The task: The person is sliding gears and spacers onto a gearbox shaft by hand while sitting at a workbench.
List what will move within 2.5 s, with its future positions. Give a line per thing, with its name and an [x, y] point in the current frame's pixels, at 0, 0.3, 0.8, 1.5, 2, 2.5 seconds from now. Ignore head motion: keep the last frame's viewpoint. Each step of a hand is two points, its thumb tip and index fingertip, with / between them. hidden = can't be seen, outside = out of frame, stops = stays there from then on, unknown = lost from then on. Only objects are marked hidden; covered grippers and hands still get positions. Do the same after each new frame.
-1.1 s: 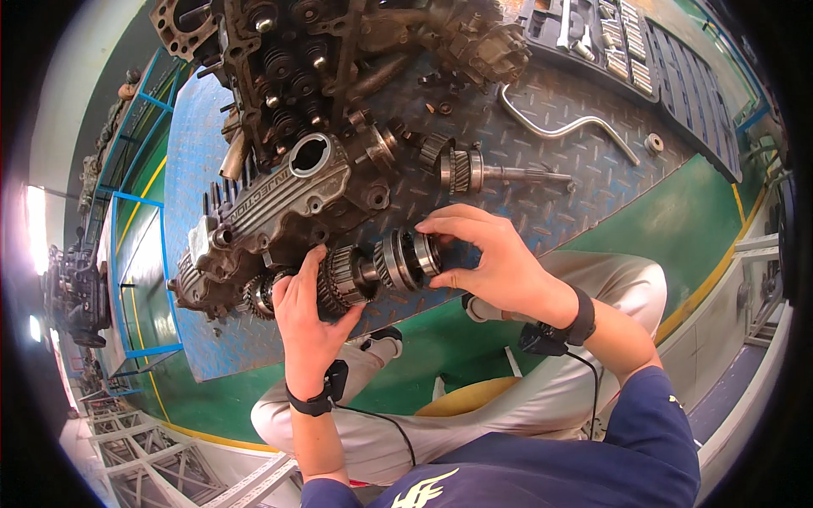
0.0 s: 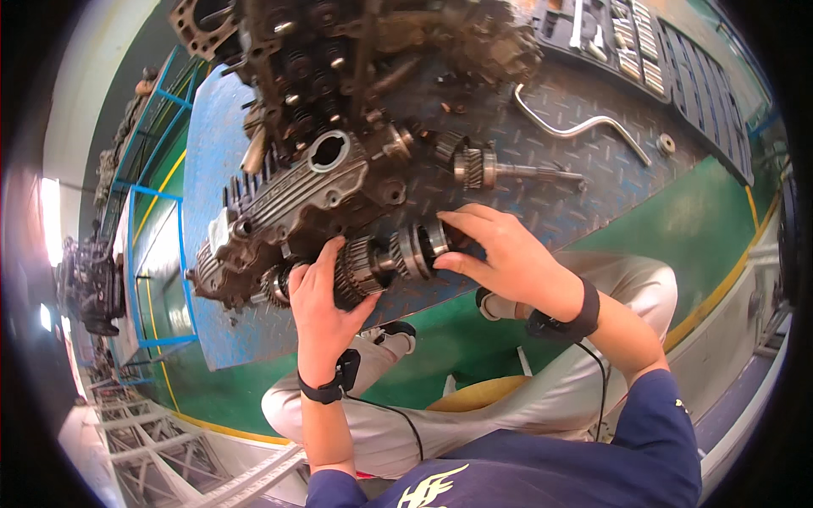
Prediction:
right hand: [440, 265]/[439, 213] [453, 275]/[440, 209] [459, 270]/[444, 211] [475, 264]/[451, 204] [461, 269]/[445, 192] [465, 273]/[442, 201]

